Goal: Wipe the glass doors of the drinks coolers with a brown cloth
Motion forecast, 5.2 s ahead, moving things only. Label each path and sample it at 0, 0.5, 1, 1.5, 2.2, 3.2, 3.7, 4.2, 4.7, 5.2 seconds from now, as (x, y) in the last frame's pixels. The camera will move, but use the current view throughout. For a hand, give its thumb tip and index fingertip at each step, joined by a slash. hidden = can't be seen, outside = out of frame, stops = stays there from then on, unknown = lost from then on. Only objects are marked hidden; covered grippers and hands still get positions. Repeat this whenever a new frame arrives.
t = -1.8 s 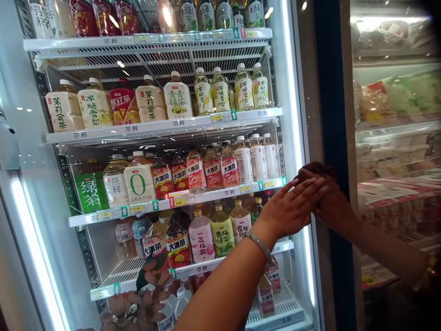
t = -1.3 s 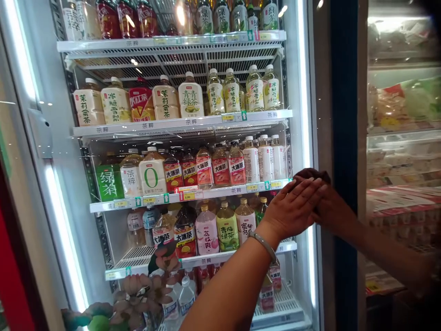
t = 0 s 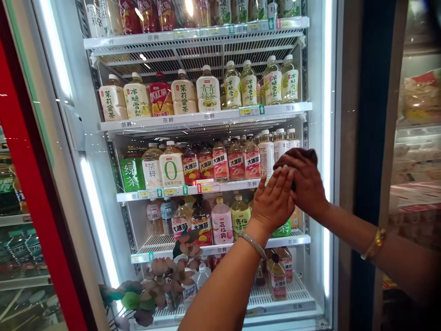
brown cloth: (299, 160) (297, 151) (288, 144) (281, 144) (275, 160) (233, 117) (251, 111) (257, 134) (211, 149) (206, 139)
left hand: (287, 196)/(291, 173) (286, 198)/(290, 174) (285, 198)/(288, 175) (283, 197)/(282, 174) (279, 202)/(277, 178) (239, 148)/(221, 122) (272, 162)/(264, 126) (255, 142)/(262, 131) (210, 141)/(207, 127) (210, 144)/(206, 132)
right hand: (286, 181)/(279, 167) (290, 170)/(284, 157) (281, 155)/(276, 142) (278, 156)/(271, 143) (272, 184)/(262, 173) (232, 138)/(223, 119) unknown

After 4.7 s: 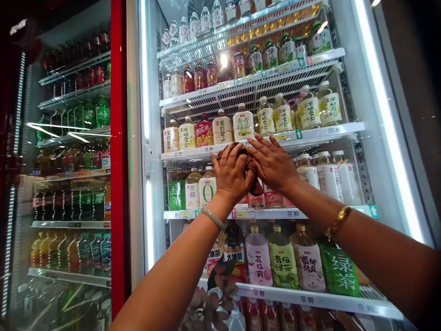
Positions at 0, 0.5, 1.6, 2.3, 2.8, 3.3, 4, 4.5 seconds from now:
brown cloth: (251, 175) (246, 166) (254, 176) (229, 169) (209, 170) (225, 192) (180, 174) (178, 178)
left hand: (250, 167)/(246, 155) (249, 170)/(245, 159) (250, 175)/(247, 166) (234, 180)/(232, 171) (218, 178)/(214, 170) (224, 192)/(225, 183) (187, 178)/(182, 172) (188, 184)/(185, 178)
right hand: (251, 159)/(244, 146) (254, 158)/(248, 144) (254, 159)/(247, 146) (249, 167)/(240, 153) (250, 169)/(239, 153) (226, 176)/(215, 165) (217, 181)/(210, 164) (216, 181)/(210, 164)

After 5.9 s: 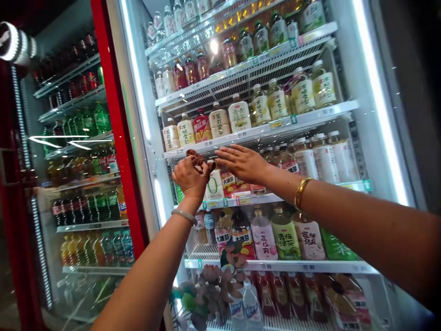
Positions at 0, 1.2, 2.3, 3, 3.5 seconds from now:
brown cloth: (199, 163) (299, 168) (422, 184) (405, 220) (384, 230)
left hand: (206, 165)/(202, 161) (304, 173)/(301, 167) (431, 204)/(432, 194) (387, 238)/(389, 203) (372, 264)/(358, 223)
right hand: (229, 168)/(217, 160) (307, 160)/(289, 147) (421, 191)/(414, 165) (389, 246)/(405, 216) (394, 247)/(376, 231)

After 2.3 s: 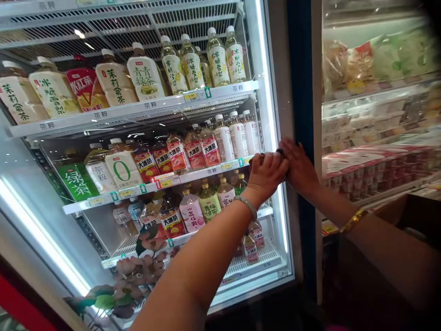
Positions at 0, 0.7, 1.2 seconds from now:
brown cloth: (280, 156) (270, 183) (261, 191)
left hand: (281, 169)/(283, 162) (263, 196)/(262, 172) (253, 216)/(246, 190)
right hand: (280, 161)/(277, 143) (262, 202)/(269, 179) (266, 201)/(255, 193)

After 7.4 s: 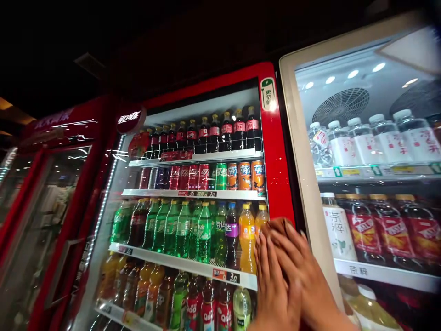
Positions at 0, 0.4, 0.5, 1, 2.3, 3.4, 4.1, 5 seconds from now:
brown cloth: (278, 227) (271, 199) (264, 164) (262, 132) (202, 164) (168, 158) (177, 164) (139, 174)
left hand: (292, 274)/(271, 240) (290, 228)/(266, 199) (285, 195)/(263, 172) (275, 152)/(259, 131) (186, 181)/(190, 160) (164, 169)/(168, 153) (163, 174)/(168, 160) (130, 180)/(133, 167)
right hand: (279, 265)/(268, 238) (269, 219)/(259, 203) (265, 190)/(255, 179) (259, 150)/(256, 144) (198, 170)/(197, 164) (168, 171)/(169, 166) (171, 174)/(172, 164) (136, 185)/(137, 178)

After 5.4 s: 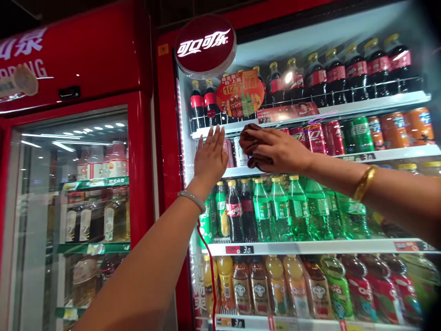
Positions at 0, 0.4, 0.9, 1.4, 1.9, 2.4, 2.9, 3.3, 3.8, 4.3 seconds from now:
brown cloth: (252, 144) (215, 153) (222, 171) (248, 178) (266, 178) (266, 180) (272, 177) (288, 182) (295, 170) (303, 169)
left hand: (224, 150)/(224, 129) (205, 161)/(204, 142) (208, 188)/(203, 167) (215, 194)/(206, 173) (239, 197)/(234, 175) (239, 198)/(241, 177) (239, 198)/(240, 177) (239, 198)/(241, 177) (238, 198)/(240, 177) (251, 194)/(249, 169)
right hand: (250, 159)/(243, 149) (218, 171)/(211, 161) (225, 190)/(217, 181) (254, 206)/(246, 197) (270, 203)/(263, 198) (266, 202)/(262, 196) (272, 199)/(271, 191) (286, 204)/(288, 196) (294, 192)/(294, 182) (298, 187)/(298, 179)

